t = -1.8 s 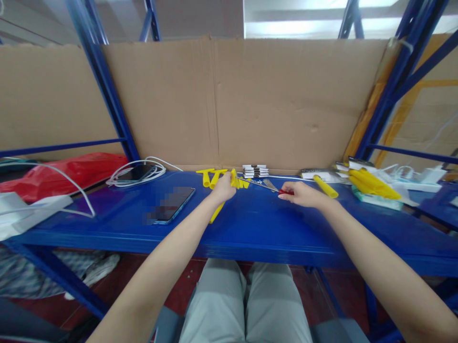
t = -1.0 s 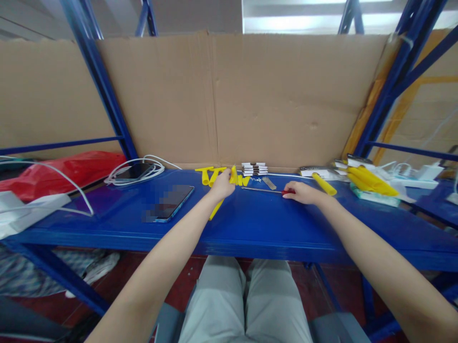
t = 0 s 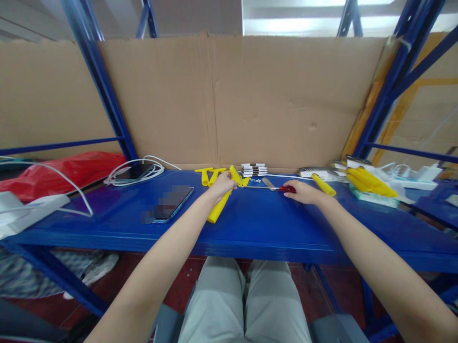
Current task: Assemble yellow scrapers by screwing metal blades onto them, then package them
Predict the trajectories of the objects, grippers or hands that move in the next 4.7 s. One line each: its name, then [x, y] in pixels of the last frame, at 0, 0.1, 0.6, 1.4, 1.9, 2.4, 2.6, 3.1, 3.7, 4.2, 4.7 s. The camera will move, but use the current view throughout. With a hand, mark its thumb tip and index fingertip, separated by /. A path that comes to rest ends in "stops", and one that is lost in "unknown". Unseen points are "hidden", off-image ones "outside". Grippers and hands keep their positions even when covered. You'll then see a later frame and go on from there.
red-handled screwdriver: [279, 189] [279, 189] [296, 189] stops
yellow scraper with blade: [225, 196] [227, 195] [230, 189] [237, 181] stops
black and white packaging card: [253, 165] [253, 165] [253, 165] [253, 165] [253, 165] [256, 165] [255, 166] [254, 167] [253, 162] [259, 181] [255, 180]
left hand: [234, 186]/[238, 178] [233, 183]/[237, 176] [237, 179]/[227, 166] [238, 171]/[239, 169] [233, 172]/[234, 172] [233, 171]/[233, 171] [233, 171]/[233, 171] [233, 171]/[233, 170] [233, 171]/[233, 171] stops
right hand: [284, 192]/[280, 188] [284, 192]/[280, 187] [256, 187]/[254, 186] [232, 190]/[235, 195] [260, 168]/[258, 169] [261, 165]/[261, 165] [259, 164]/[260, 161] [257, 168]/[256, 169] [264, 164]/[259, 159] [272, 173]/[268, 168] [268, 176]/[266, 169]

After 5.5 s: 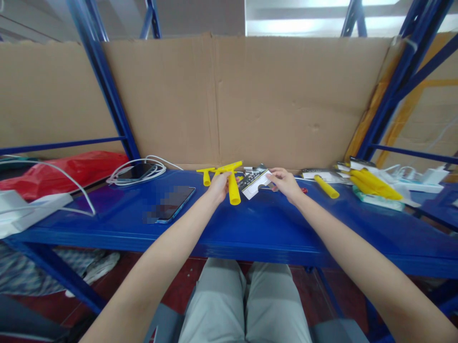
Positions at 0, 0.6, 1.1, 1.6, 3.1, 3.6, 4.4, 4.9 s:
yellow scraper with blade: [233, 182] [226, 177] [231, 176] [234, 176] [252, 186] stops
black and white packaging card: [254, 183] [255, 178] [249, 182] [250, 181] [246, 180] [245, 179] [229, 172] [227, 172]
left hand: [231, 173]/[233, 169] [221, 170]/[224, 167] [230, 172]/[229, 167] [234, 172]/[235, 169] [242, 175]/[242, 176] [241, 176]/[240, 176] [226, 170]/[224, 168] [221, 169]/[219, 168]
right hand: [264, 173]/[266, 178] [267, 169]/[270, 177] [260, 173]/[260, 179] [259, 173]/[260, 179] [256, 179]/[255, 177] [250, 188]/[256, 173] [254, 184]/[247, 179] [256, 187]/[249, 181]

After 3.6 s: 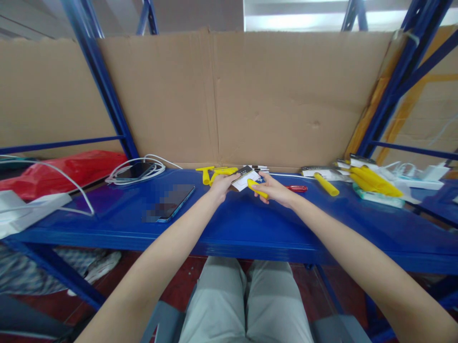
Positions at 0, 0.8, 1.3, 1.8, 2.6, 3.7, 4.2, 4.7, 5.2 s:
yellow scraper with blade: [251, 183] [252, 182] [252, 183] [254, 189] [265, 192] [267, 188] [269, 191] stops
black and white packaging card: [245, 177] [229, 170] [227, 171] [235, 176] [246, 172] [249, 168] [249, 172] [250, 171] [253, 168]
left hand: [241, 174]/[240, 175] [226, 168]/[224, 167] [220, 168]/[218, 167] [224, 173]/[221, 171] [236, 169]/[232, 168] [250, 177]/[253, 168] [252, 181]/[255, 170] [253, 182]/[255, 170] [254, 185]/[259, 177]
right hand: [250, 187]/[256, 171] [254, 183]/[247, 177] [256, 186]/[249, 180] [257, 199]/[250, 183] [257, 191]/[251, 169] [261, 190]/[251, 171] [263, 192]/[247, 175] [264, 190]/[248, 173] [264, 189]/[250, 171]

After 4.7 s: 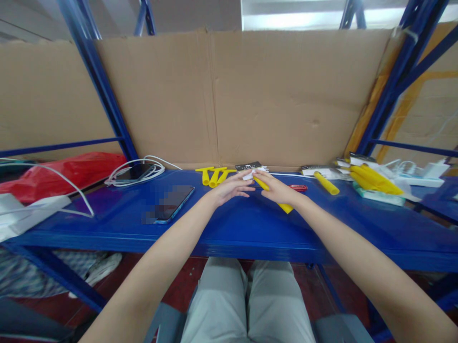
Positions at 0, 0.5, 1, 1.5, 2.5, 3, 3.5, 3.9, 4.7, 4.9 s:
yellow scraper with blade: [269, 191] [271, 189] [294, 173] [330, 179] stops
black and white packaging card: [249, 171] [253, 168] [280, 153] [316, 164] [318, 168] stops
left hand: [253, 182]/[255, 169] [254, 184]/[259, 177] [257, 186]/[262, 181] [259, 190]/[264, 185] [259, 193]/[264, 189] [260, 194]/[264, 189] [259, 194]/[263, 189] [259, 195]/[263, 190] [238, 185]/[242, 186] [238, 185]/[243, 187]
right hand: [263, 190]/[248, 173] [264, 188]/[250, 171] [286, 172]/[277, 158] [320, 174]/[316, 168] [322, 174]/[320, 172] unknown

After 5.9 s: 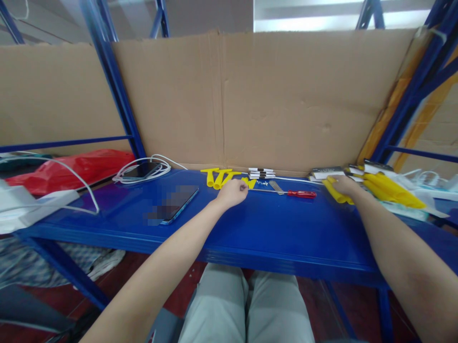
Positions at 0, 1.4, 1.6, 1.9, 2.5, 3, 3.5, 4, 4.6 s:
yellow scraper body: [229, 177] [229, 177] [229, 177] [228, 177] [227, 177] [227, 165] [258, 169] [264, 170] [262, 184]
left hand: [245, 189]/[248, 192] [238, 187]/[241, 190] [230, 184]/[232, 181] [227, 188]/[228, 181] [228, 181]/[226, 178] [218, 165]/[217, 166] [240, 171]/[242, 167] [243, 179]/[245, 174] [251, 200]/[256, 181]
right hand: [332, 181]/[329, 176] [330, 179]/[325, 178] [327, 178]/[324, 175] [317, 175]/[314, 172] [276, 185]/[271, 184] [271, 192]/[265, 192] [279, 180]/[271, 176] [293, 172]/[283, 173] [281, 178]/[280, 182]

